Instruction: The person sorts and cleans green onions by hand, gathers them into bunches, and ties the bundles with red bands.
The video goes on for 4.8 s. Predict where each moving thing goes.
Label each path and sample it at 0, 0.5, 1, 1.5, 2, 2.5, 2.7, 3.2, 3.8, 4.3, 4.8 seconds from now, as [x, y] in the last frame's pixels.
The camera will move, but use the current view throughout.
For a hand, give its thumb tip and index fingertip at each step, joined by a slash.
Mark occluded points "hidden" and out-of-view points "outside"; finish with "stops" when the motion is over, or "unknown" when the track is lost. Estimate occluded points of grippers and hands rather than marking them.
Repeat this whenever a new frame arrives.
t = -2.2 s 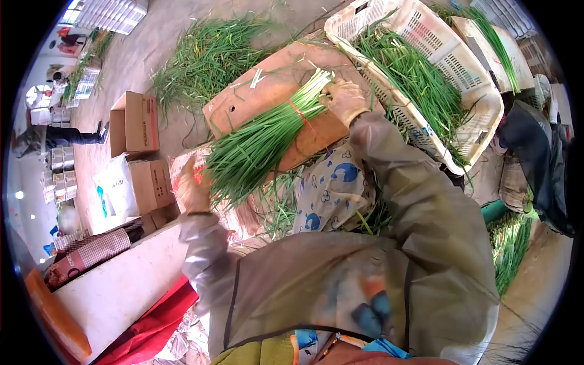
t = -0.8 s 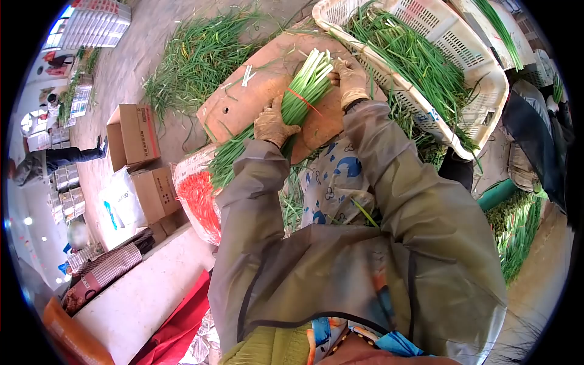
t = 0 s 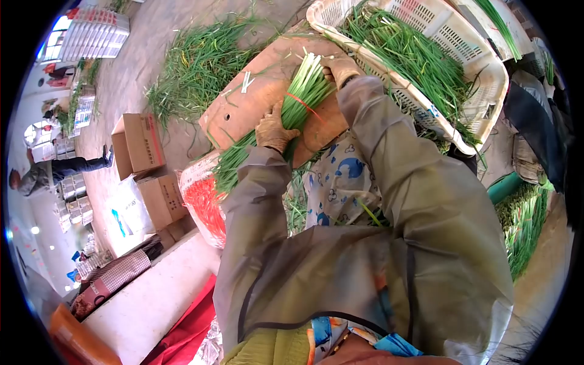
green onion bundle with red band: [287, 115] [291, 122] [292, 127] [276, 125] [270, 127] [278, 121] [279, 128] [381, 208] [468, 206] [502, 212] [504, 196]
left hand: [298, 133]/[278, 101] [282, 106]/[291, 94] [286, 108]/[286, 103] [302, 135]/[275, 96] [294, 119]/[275, 99] [306, 122]/[277, 104] [300, 128]/[262, 107] [298, 236]/[262, 190] [452, 209]/[468, 185] [513, 214]/[513, 182] [518, 181]/[516, 161]
right hand: [318, 58]/[319, 61] [303, 111]/[315, 113] [307, 113]/[316, 114] [303, 116]/[304, 116] [292, 126]/[295, 123] [295, 82]/[297, 82] [360, 138]/[353, 145] [440, 182]/[361, 197] [484, 223]/[477, 184] [524, 199]/[520, 182] [493, 228]/[487, 214]

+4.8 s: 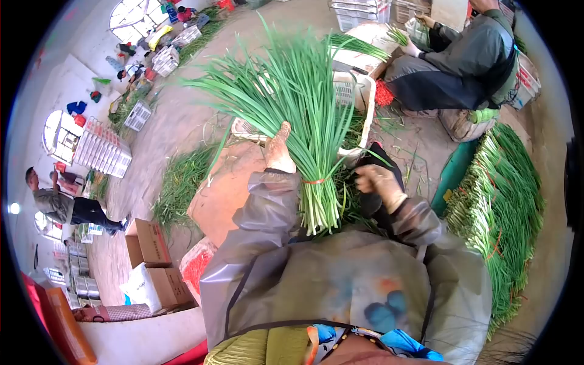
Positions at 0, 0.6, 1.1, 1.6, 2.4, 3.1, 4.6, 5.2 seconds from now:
green onion bundle with red band: [308, 137] [341, 142] [282, 159] [284, 169] [293, 166] [346, 153] [464, 341] [477, 292]
left hand: [289, 122]/[293, 117] [277, 181]/[279, 172] [272, 150]/[295, 141] [277, 157]/[288, 143] [288, 146]/[289, 131] [324, 141]/[331, 135] [299, 145]/[307, 146] [349, 195]/[340, 166]
right hand: [363, 168]/[360, 167] [345, 153]/[338, 147] [332, 158]/[331, 153] [301, 181]/[293, 171] [290, 111]/[294, 105] [367, 143]/[369, 133] [474, 339]/[466, 339] [493, 299]/[492, 306]

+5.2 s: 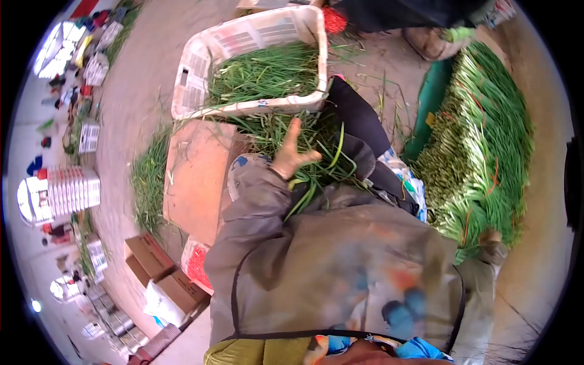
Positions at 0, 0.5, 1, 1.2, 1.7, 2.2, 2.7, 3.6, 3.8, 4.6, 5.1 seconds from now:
loose bunch of green onions: hidden [266, 69] [262, 76] [277, 69] [253, 70] [246, 60] [209, 101] [187, 173] [191, 191] [229, 240] [215, 238]
small handful of green onion stalks: hidden hidden hidden hidden hidden hidden hidden hidden hidden [255, 148] [253, 165]
left hand: [318, 154]/[299, 121] [287, 153]/[284, 144] [280, 158]/[277, 147] [282, 156]/[280, 144] [284, 152]/[283, 139] [231, 93]/[218, 87] [198, 95]/[193, 90] [180, 174]/[191, 156] [188, 200]/[204, 172] [235, 255]/[240, 231] [212, 252]/[227, 230]
right hand: [497, 232]/[496, 238] [288, 71]/[290, 64] [287, 72]/[290, 68] [302, 75]/[301, 69] [256, 88]/[249, 71] [252, 71]/[250, 58] [266, 93]/[259, 76] [239, 134]/[237, 128] [178, 142]/[177, 136] [257, 89]/[251, 94] [227, 134]/[226, 135]

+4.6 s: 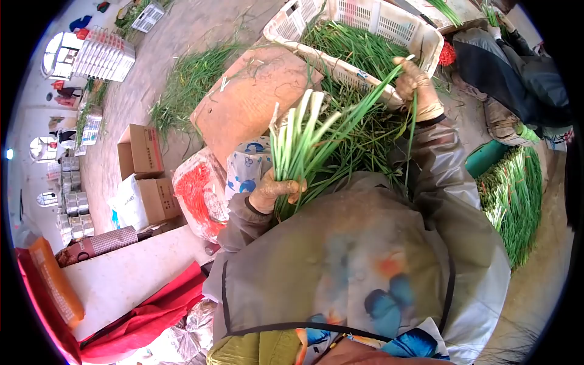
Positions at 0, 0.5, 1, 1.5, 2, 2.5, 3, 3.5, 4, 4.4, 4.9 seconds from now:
loose bunch of green onions: [288, 169] [272, 159] [289, 147] [284, 148] [257, 165] [272, 152] [283, 153] [279, 155] [261, 156] [281, 151] [289, 149]
small handful of green onion stalks: [367, 103] [355, 116] [385, 124] [367, 96] [323, 118] [335, 132] [331, 149] [332, 149] [325, 140] [329, 144] [333, 149]
left hand: [294, 186]/[305, 166] [270, 169]/[292, 158] [286, 155]/[301, 144] [279, 155]/[296, 139] [250, 170]/[266, 140] [261, 160]/[285, 148] [284, 153]/[292, 146] [279, 158]/[288, 147] [256, 150]/[270, 136] [271, 140]/[287, 128] [276, 139]/[303, 131]
right hand: [405, 62]/[395, 61] [352, 75]/[349, 76] [403, 94]/[405, 94] [379, 63]/[374, 65] [337, 65]/[331, 69] [293, 95]/[294, 95] [298, 137]/[304, 133] [292, 124]/[296, 123] [331, 89]/[334, 92] [290, 105]/[295, 106] [289, 111]/[289, 105]

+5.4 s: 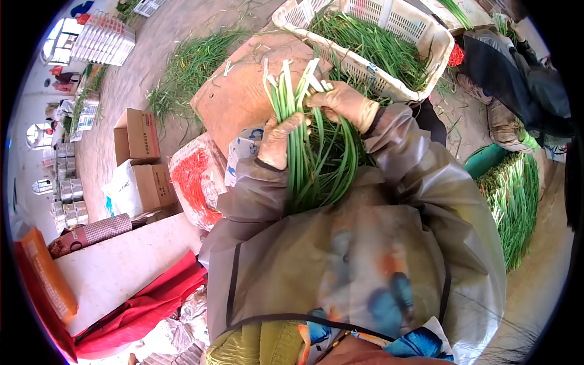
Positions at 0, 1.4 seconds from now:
loose bunch of green onions: [297, 135] [276, 142]
small handful of green onion stalks: [349, 144] [374, 99]
left hand: [297, 116]/[301, 113] [274, 121]/[278, 106]
right hand: [308, 101]/[312, 104] [396, 25]/[398, 21]

